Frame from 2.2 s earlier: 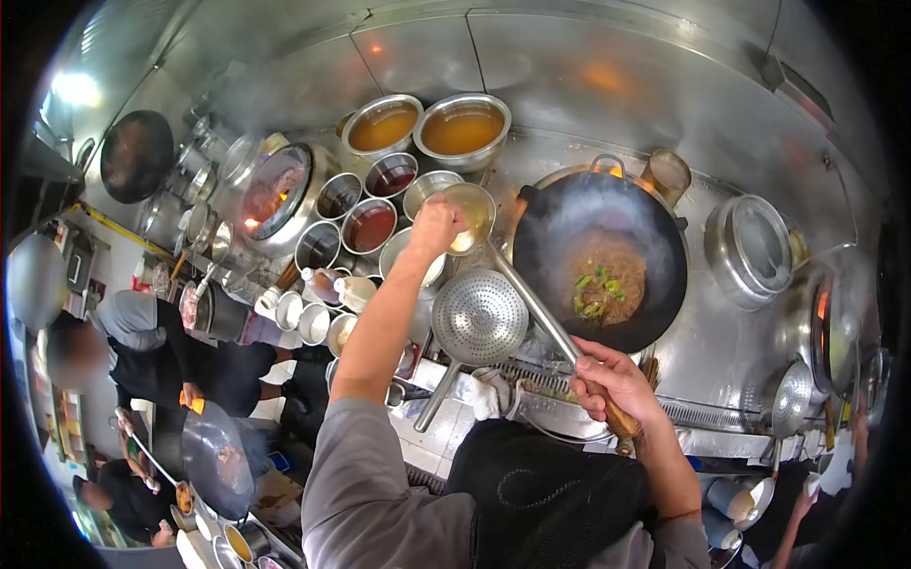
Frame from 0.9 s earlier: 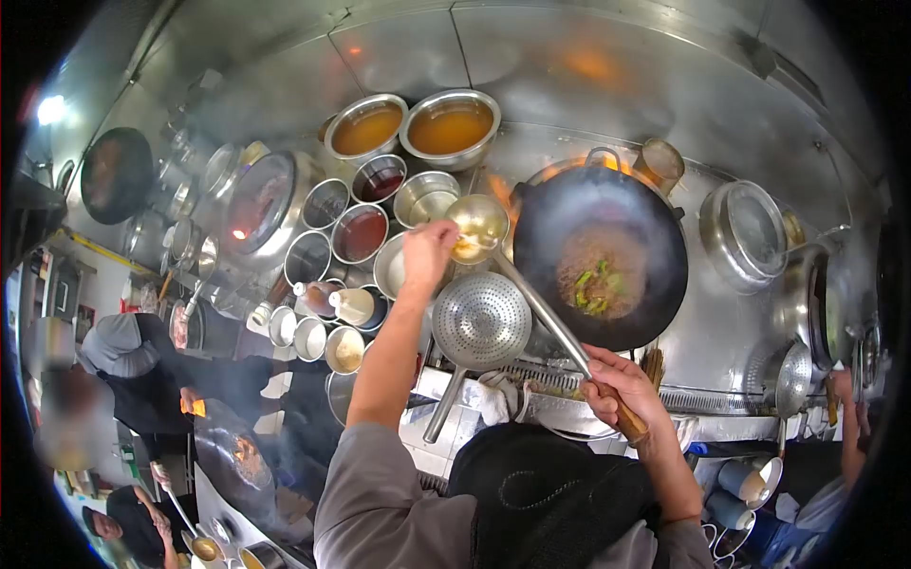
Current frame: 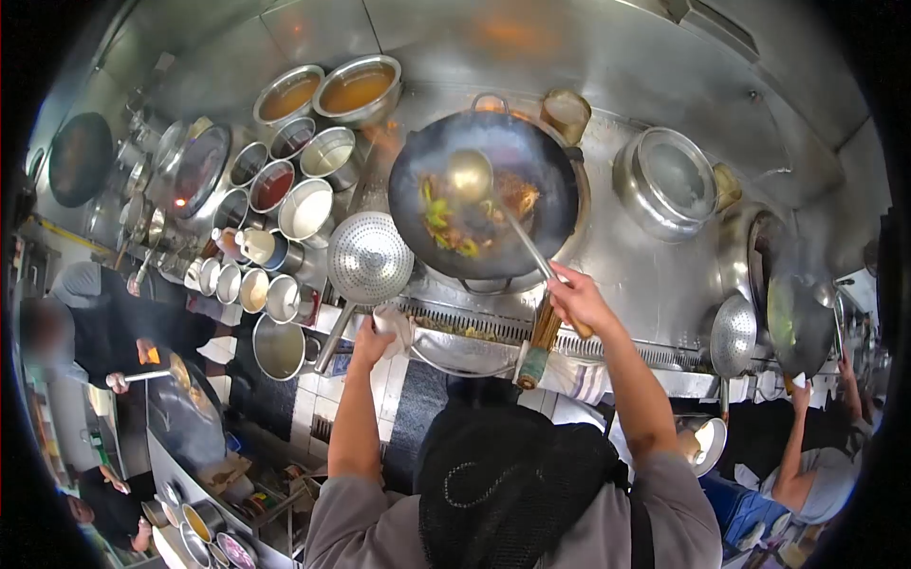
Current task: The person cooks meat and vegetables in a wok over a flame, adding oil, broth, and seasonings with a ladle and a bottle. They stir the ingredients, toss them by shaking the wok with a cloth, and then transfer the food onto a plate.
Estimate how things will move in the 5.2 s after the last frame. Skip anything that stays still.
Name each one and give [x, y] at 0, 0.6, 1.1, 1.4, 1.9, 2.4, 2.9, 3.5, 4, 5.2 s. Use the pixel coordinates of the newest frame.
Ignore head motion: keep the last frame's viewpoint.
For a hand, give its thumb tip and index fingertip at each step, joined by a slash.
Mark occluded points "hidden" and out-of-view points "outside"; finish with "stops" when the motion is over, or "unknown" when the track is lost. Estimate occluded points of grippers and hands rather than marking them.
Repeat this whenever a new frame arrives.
black wok: [484, 196] [484, 196] [484, 196] [481, 196] [481, 206] [485, 237] [484, 236] [484, 231] [484, 232] [485, 203]
long steel ladle with wooden grip: [515, 228] [531, 228] [547, 216] [517, 227] [582, 250] [553, 293] [553, 289] [538, 275] [546, 282] [535, 222]
white cloth: [393, 329] [392, 313] [448, 303] [473, 292] [484, 307] [495, 342] [483, 329] [483, 336] [481, 325] [479, 296]
stir-fried meat and green peppers: [467, 216] [460, 214] [478, 224] [489, 230] [508, 241] [492, 268] [497, 252] [503, 233] [504, 223] [498, 208]
left hand: [393, 332]/[378, 315] [383, 304]/[400, 293] [427, 279]/[455, 282] [484, 273]/[485, 272] [479, 276]/[480, 270] [493, 322]/[498, 319] [483, 302]/[492, 302] [479, 311]/[485, 309] [486, 301]/[494, 300] [484, 280]/[485, 280]
right hand: [550, 279]/[548, 263] [545, 298]/[553, 269] [553, 293]/[565, 270] [533, 265]/[541, 241] [608, 333]/[615, 301] [616, 369]/[607, 335] [622, 339]/[606, 306] [601, 335]/[588, 301] [616, 335]/[603, 300] [571, 311]/[573, 279]

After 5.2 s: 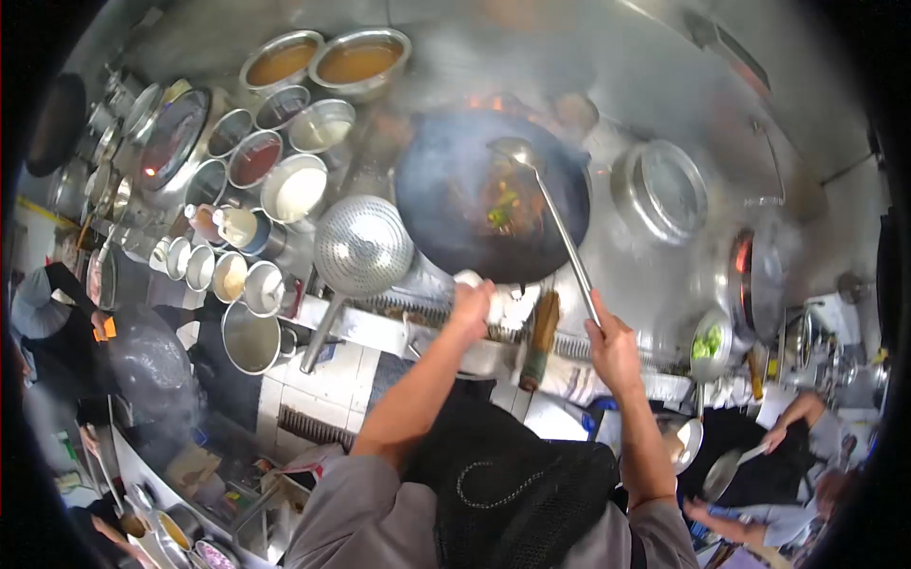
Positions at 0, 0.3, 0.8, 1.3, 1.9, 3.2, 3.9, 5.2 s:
black wok: [492, 198] [491, 188] [486, 186] [493, 226] [502, 255] [478, 250] [496, 239] [534, 457]
long steel ladle with wooden grip: [561, 228] [421, 79] [397, 71] [549, 266] [582, 345] [555, 346] [573, 288] [532, 551]
white cloth: [488, 297] [493, 298] [492, 298] [488, 330] [493, 346] [474, 351] [475, 368] [391, 477]
stir-fried meat and green peppers: [503, 203] [483, 198] [479, 199] [493, 219] [528, 215] [479, 239] [499, 250] [507, 464]
left hand: [491, 280]/[490, 279] [498, 276]/[491, 276] [498, 277]/[493, 273] [490, 300]/[492, 294] [493, 322]/[500, 319] [472, 323]/[476, 318] [479, 344]/[483, 341] [411, 475]/[428, 461]
right hand: [590, 321]/[595, 289] [460, 128]/[458, 102] [443, 119]/[435, 96] [602, 355]/[606, 321] [655, 416]/[646, 377] [617, 429]/[613, 389] [566, 358]/[582, 333] outside

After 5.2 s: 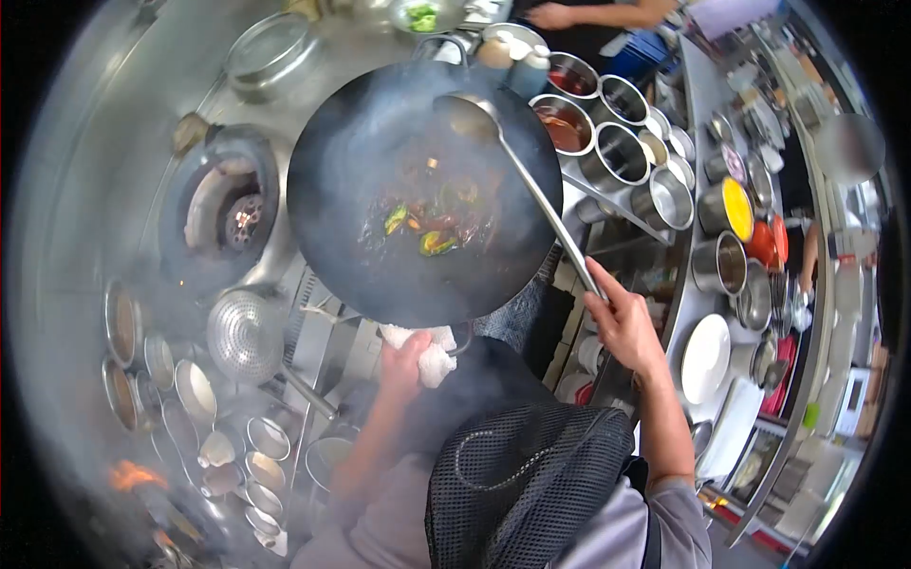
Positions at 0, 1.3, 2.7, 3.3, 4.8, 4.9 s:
black wok: [424, 193] [641, 292] [638, 299] [664, 290] [647, 275] [649, 279]
long steel ladle with wooden grip: [541, 202] [633, 428] [624, 433] [703, 448] [694, 432] [691, 432]
white cloth: [427, 354] [523, 349] [532, 342] [565, 337] [541, 319] [544, 322]
stir-fried meat and green peppers: [430, 223] [586, 324] [639, 336] [724, 398] [705, 383] [703, 383]
left hand: [425, 331]/[416, 311] [543, 337]/[550, 326] [551, 332]/[558, 318] [582, 323]/[587, 315] [560, 302]/[562, 301] [564, 305]/[564, 304]
right hand: [591, 295]/[593, 257] [572, 506]/[592, 494] [596, 513]/[594, 481] [679, 469]/[682, 462] [660, 449]/[671, 451] [655, 449]/[667, 452]

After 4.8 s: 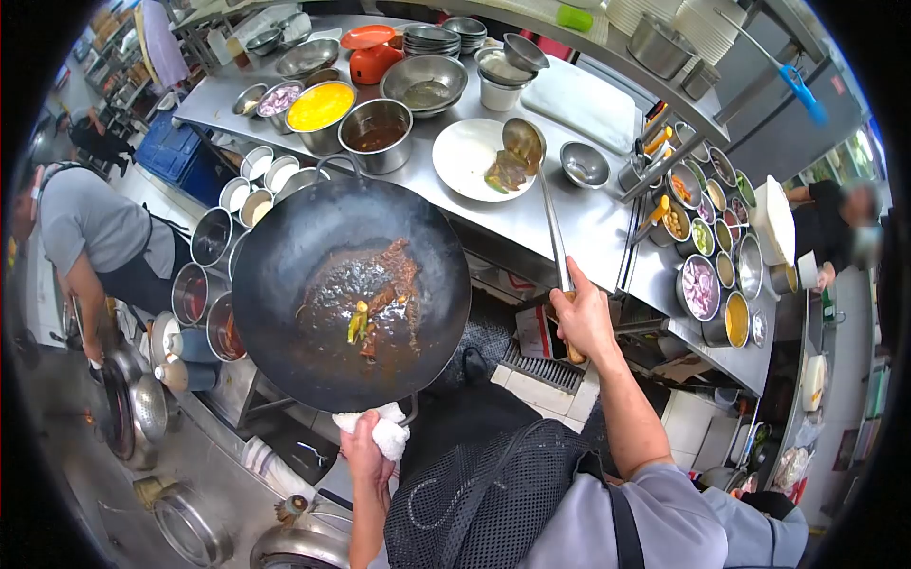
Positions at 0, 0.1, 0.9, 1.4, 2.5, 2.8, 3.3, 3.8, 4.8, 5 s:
black wok: [352, 293] [354, 294] [365, 282] [348, 294] [312, 332] [317, 331] [338, 345] [330, 348] [351, 347] [340, 351]
long steel ladle with wooden grip: [552, 228] [552, 228] [567, 233] [449, 338] [460, 350] [457, 361] [445, 411] [457, 373] [413, 400] [438, 366]
white cloth: [383, 430] [385, 429] [398, 416] [394, 422] [383, 450] [395, 448] [396, 445] [395, 453] [399, 448] [395, 456]
left hand: [368, 410]/[369, 404] [370, 409]/[371, 404] [383, 395]/[388, 394] [379, 404]/[375, 394] [371, 439]/[353, 424] [382, 437]/[358, 424] [386, 432]/[365, 424] [384, 439]/[367, 430] [387, 436]/[366, 427] [385, 444]/[365, 431]
right hand: [558, 288]/[571, 257] [558, 292]/[571, 261] [580, 322]/[589, 283] [543, 406]/[525, 366] [572, 415]/[546, 375] [539, 418]/[525, 370] [544, 436]/[521, 412] [557, 410]/[534, 381] [522, 415]/[491, 401] [539, 402]/[514, 372]

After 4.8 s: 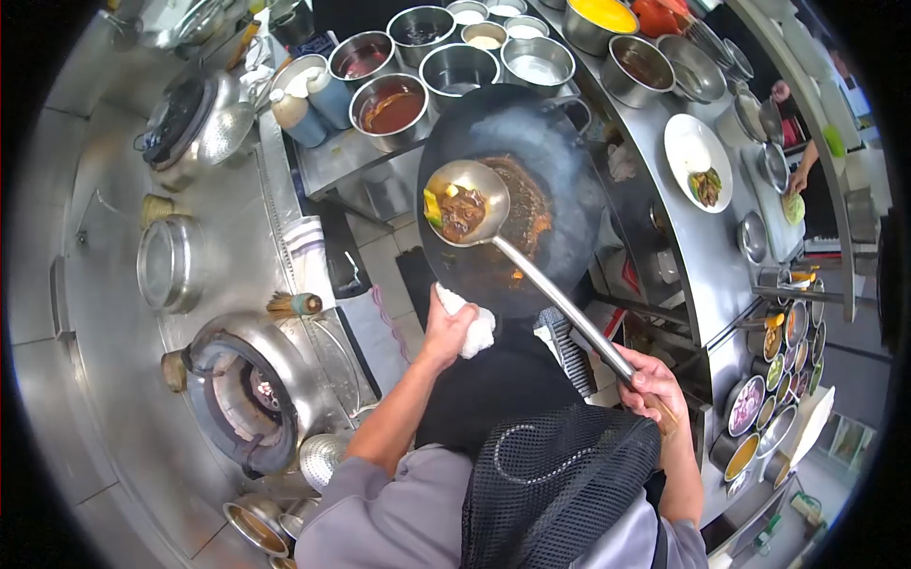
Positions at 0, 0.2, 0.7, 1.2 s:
black wok: [510, 202] [497, 198] [468, 189] [479, 211]
long steel ladle with wooden grip: [548, 289] [592, 277] [580, 291] [539, 281]
left hand: [472, 304]/[457, 281] [464, 310]/[453, 284] [458, 299]/[437, 280] [458, 305]/[438, 285]
right hand: [635, 372]/[609, 342] [655, 371]/[643, 334] [634, 367]/[625, 327] [635, 357]/[609, 328]

